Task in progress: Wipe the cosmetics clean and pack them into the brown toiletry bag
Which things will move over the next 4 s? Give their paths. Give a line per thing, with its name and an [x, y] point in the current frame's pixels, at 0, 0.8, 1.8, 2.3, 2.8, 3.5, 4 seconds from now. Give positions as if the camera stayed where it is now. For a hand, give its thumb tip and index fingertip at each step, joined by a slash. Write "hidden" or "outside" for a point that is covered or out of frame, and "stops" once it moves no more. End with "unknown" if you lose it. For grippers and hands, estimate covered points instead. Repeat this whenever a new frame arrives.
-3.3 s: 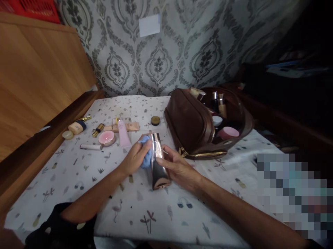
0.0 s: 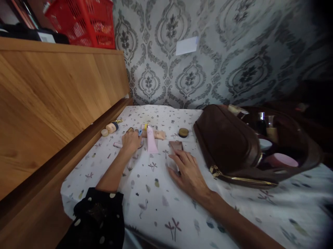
blue cleaning cloth: [140, 133] [150, 141] [162, 158] [164, 155] [162, 156] [144, 129] [147, 127]
pale pink tube: [151, 140] [154, 140] [171, 149] stops
small yellow-lidded jar: [145, 127] [145, 127] [145, 127] [145, 127] [145, 127] [149, 123] [152, 120]
left hand: [141, 134]/[138, 134] [156, 141]/[150, 138] [170, 147]/[171, 148] [171, 152]/[167, 142] [170, 152]/[168, 143] [150, 127]/[145, 124] [153, 118]/[150, 117]
right hand: [170, 165]/[167, 157] [174, 166]/[171, 162] [175, 166]/[171, 161] [175, 166]/[170, 161] [173, 166]/[170, 160] [175, 166]/[172, 163] [174, 167]/[172, 163]

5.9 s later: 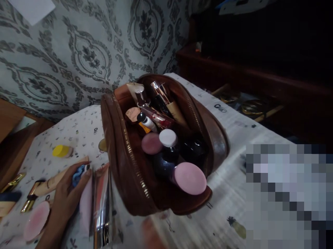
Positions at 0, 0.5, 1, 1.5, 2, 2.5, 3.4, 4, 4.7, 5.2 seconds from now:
blue cleaning cloth: [79, 176] [75, 176] [69, 215] [50, 244] [68, 231] [36, 240] outside outside outside outside
pale pink tube: [86, 203] [85, 206] [70, 236] outside [72, 236] [74, 232] [74, 232] [74, 232] hidden hidden
clear jar with pink lid: [37, 221] [37, 221] [37, 221] [37, 221] [37, 221] [47, 226] [71, 238] [87, 216] outside [90, 224]
left hand: [89, 170]/[88, 164] [82, 168]/[84, 171] [65, 186]/[74, 183] [45, 211]/[61, 208] [62, 200]/[73, 195] [39, 203]/[43, 195] outside/[54, 228] [37, 230]/[63, 208] outside/[56, 237] outside/[60, 242]

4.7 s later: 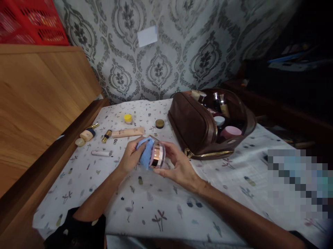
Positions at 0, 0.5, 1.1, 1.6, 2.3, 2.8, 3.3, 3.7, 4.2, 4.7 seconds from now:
blue cleaning cloth: [146, 152] [154, 158] [152, 156] [150, 158] [151, 156] [150, 155] [150, 157] [145, 157] [153, 156] [146, 154]
clear jar with pink lid: [157, 156] [166, 148] [162, 151] [163, 155] [162, 149] [165, 148] [164, 150] [156, 159] [163, 149] [159, 155]
left hand: [149, 140]/[153, 144] [158, 149]/[161, 143] [161, 163]/[161, 136] [158, 154]/[161, 139] [160, 156]/[162, 137] [161, 160]/[159, 137] [157, 155]/[161, 139] [151, 142]/[155, 139] [158, 150]/[158, 142] [151, 143]/[150, 141]
right hand: [153, 170]/[157, 144] [161, 156]/[170, 139] [157, 165]/[161, 139] [159, 163]/[158, 143] [159, 164]/[160, 140] [173, 143]/[159, 145] [168, 153]/[159, 143] [163, 169]/[156, 146] [157, 162]/[166, 139] [154, 170]/[159, 140]

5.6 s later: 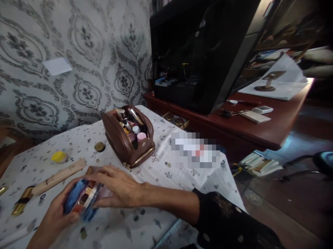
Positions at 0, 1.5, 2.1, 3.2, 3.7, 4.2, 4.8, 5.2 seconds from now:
blue cleaning cloth: [76, 196] hidden hidden hidden [112, 149] [115, 141] [103, 153] [96, 161]
clear jar with pink lid: [88, 198] [152, 125] [130, 135] hidden hidden hidden hidden hidden
left hand: [84, 202]/[86, 177] [117, 145]/[124, 135] [118, 145]/[123, 135] [116, 148]/[125, 131] [112, 155]/[123, 142] [115, 147]/[127, 131] [116, 147]/[125, 131] [94, 153]/[89, 146]
right hand: [92, 208]/[86, 180] [157, 126]/[156, 109] [126, 136]/[129, 136] [125, 132]/[126, 132] unknown

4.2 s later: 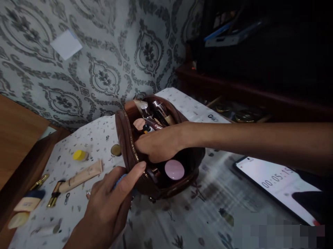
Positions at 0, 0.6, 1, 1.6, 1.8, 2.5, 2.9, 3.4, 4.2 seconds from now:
blue cleaning cloth: [120, 182] [105, 191] [98, 196] [81, 209] [89, 218] [53, 201] [58, 199] [35, 212] outside
pale pink tube: [111, 226] [111, 226] [111, 226] [111, 226] [111, 226] [108, 185] [107, 194] [109, 189] [109, 189]
left hand: [123, 185]/[141, 163] [123, 187]/[137, 163] [94, 184]/[92, 167] [74, 194]/[79, 196] [87, 208]/[93, 207] [44, 202]/[51, 193] [51, 205]/[52, 197] [33, 215]/[37, 202] [83, 241]/[91, 236]
right hand: [151, 153]/[154, 162] [149, 154]/[149, 159] [150, 140]/[148, 152] [114, 222]/[102, 235] [117, 227]/[96, 224] [116, 193]/[107, 186] [108, 218]/[103, 204] [101, 237]/[90, 233] [102, 244]/[103, 238]

